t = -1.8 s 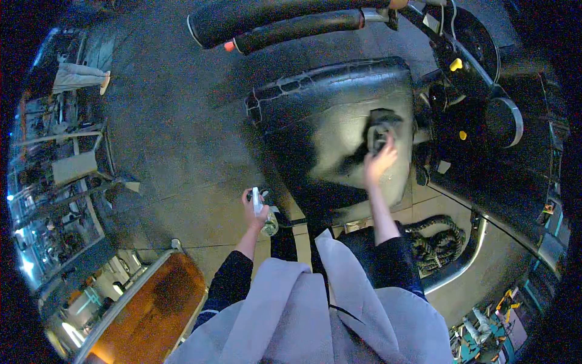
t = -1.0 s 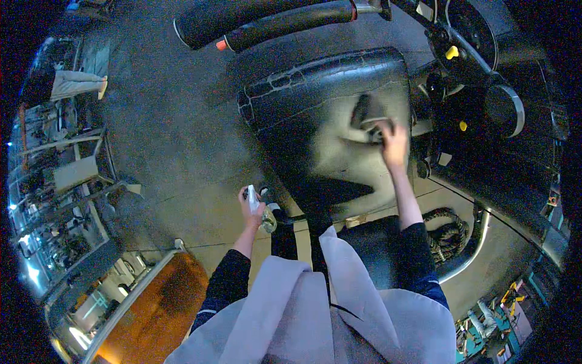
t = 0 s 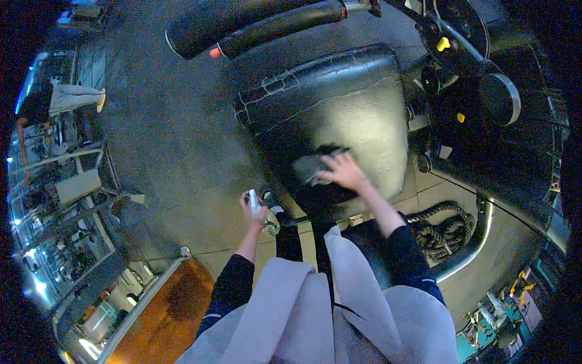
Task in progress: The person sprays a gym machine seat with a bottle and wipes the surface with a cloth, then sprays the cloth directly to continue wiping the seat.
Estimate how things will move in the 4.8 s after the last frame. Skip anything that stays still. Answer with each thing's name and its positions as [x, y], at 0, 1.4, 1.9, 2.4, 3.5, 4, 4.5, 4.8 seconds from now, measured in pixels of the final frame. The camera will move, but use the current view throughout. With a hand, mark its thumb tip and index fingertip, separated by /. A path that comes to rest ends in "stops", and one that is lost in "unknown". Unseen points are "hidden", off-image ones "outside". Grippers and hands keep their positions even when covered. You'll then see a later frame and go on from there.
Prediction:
dark gray cleaning cloth: [316, 167] [302, 219] [414, 157] [398, 152] [407, 152] [326, 177] [382, 145] [403, 148]
left hand: [265, 204]/[249, 191] [254, 202]/[250, 193] [261, 203]/[251, 191] [262, 201]/[247, 189] [264, 201]/[256, 195] [263, 200]/[255, 193] [265, 200]/[261, 197] [265, 202]/[261, 199]
right hand: [331, 174]/[316, 173] [309, 229]/[301, 214] [405, 172]/[426, 158] [385, 163]/[404, 157] [398, 160]/[412, 156] [333, 198]/[334, 182] [384, 166]/[393, 151] [393, 160]/[410, 150]

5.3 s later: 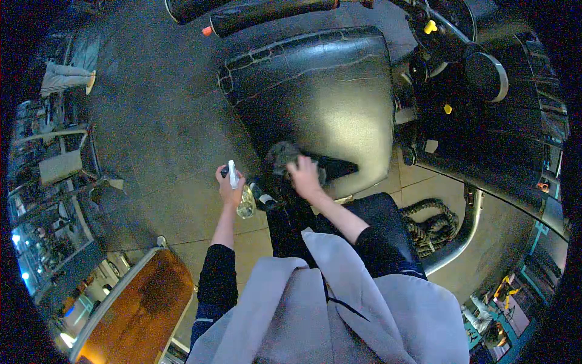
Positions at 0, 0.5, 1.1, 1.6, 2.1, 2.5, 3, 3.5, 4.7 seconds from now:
dark gray cleaning cloth: [286, 158] [358, 127] [311, 150] [317, 152] [371, 141] [287, 178] [383, 135] [316, 140] [351, 148]
right hand: [295, 175]/[291, 166] [372, 143]/[369, 135] [317, 174]/[320, 155] [327, 159]/[334, 152] [365, 159]/[379, 144] [291, 187]/[284, 180] [387, 155]/[390, 138] [323, 163]/[324, 147] [352, 167]/[355, 151]

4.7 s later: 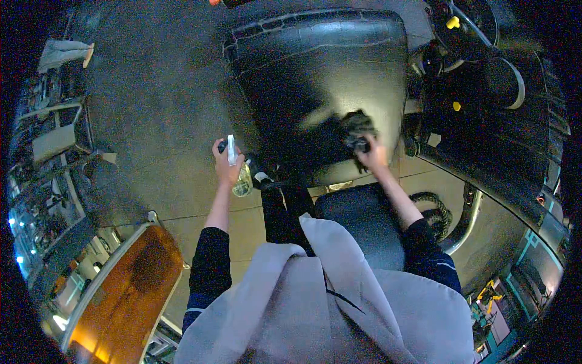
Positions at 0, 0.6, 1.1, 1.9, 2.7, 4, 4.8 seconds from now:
dark gray cleaning cloth: [358, 132] [333, 152] [382, 139] [346, 155] [299, 158] [296, 161] [385, 140]
right hand: [357, 152]/[362, 135] [343, 156]/[341, 147] [385, 159]/[388, 142] [345, 165]/[343, 154] [296, 167]/[290, 164] [281, 177]/[277, 176] [393, 156]/[388, 141]

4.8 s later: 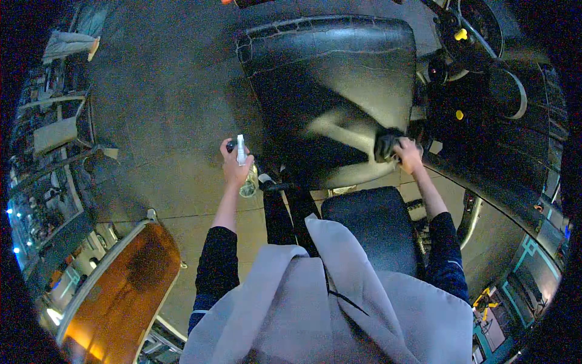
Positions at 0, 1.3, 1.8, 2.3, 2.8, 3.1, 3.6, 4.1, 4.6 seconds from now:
dark gray cleaning cloth: [390, 146] [397, 157] [306, 183] [387, 162] [362, 164] [307, 175] [355, 159] [384, 154] [321, 169]
left hand: [247, 158]/[237, 143] [248, 158]/[244, 152] [246, 156]/[241, 148] [247, 158]/[242, 151] [241, 157]/[235, 142] [245, 157]/[234, 141] [244, 157]/[230, 140] [247, 157]/[241, 146] [249, 157]/[245, 151]
right hand: [398, 162]/[394, 146] [397, 171]/[391, 167] [292, 200]/[289, 199] [390, 173]/[386, 170] [355, 176]/[349, 173] [292, 190]/[288, 189] [352, 163]/[351, 154] [387, 163]/[381, 156] [307, 180]/[300, 178]

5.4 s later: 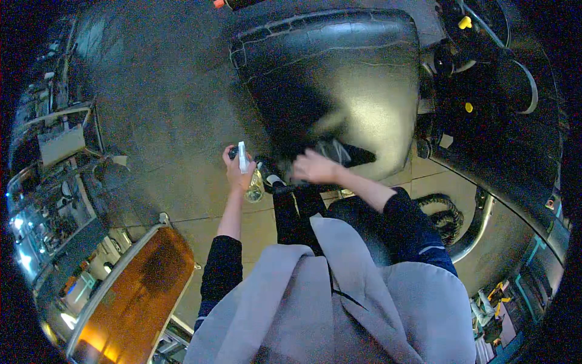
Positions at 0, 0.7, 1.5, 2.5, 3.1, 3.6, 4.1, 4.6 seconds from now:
clear spray bottle with white nozzle: [250, 177] [250, 178] [250, 178] [252, 177] [252, 178] [262, 166] [332, 127] [331, 136]
dark gray cleaning cloth: [316, 161] [325, 32] [359, 86] [372, 101] [383, 160] [394, 63] [394, 67] [396, 73]
left hand: [251, 164]/[245, 156] [252, 163]/[248, 158] [250, 163]/[246, 158] [250, 162]/[234, 144] [248, 163]/[246, 154] [270, 159]/[264, 153] [343, 119]/[336, 119] [343, 130]/[333, 131]
right hand: [305, 176]/[294, 173] [319, 41]/[313, 20] [353, 94]/[351, 87] [372, 111]/[361, 103] [386, 170]/[375, 163] [386, 56]/[402, 46] [385, 61]/[403, 50] [387, 82]/[427, 67]

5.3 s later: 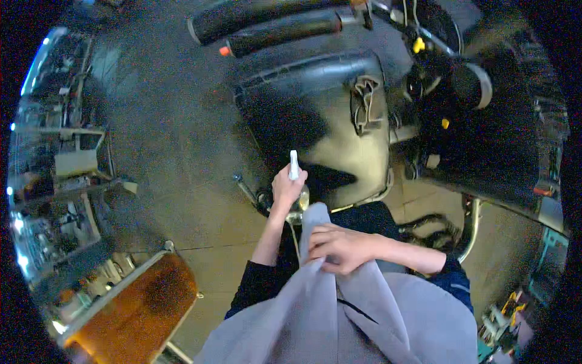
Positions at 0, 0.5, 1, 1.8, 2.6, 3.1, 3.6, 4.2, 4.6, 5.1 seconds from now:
clear spray bottle with white nozzle: [296, 191] [305, 210] [279, 219] [285, 180] [257, 211] [251, 210] [298, 253] [322, 273] [328, 280] [330, 283]
dark gray cleaning cloth: [365, 104] [365, 104] [366, 105] [321, 165] [309, 179] [291, 108] [294, 139] [316, 198] [284, 86] [309, 175]
left hand: [306, 172]/[299, 173] [323, 192]/[314, 183] [286, 200]/[281, 199] [287, 166]/[280, 155] [244, 221]/[315, 216] [258, 205]/[290, 189] [281, 268]/[330, 262] [308, 289]/[354, 262] [312, 296]/[358, 262] [314, 298]/[360, 271]

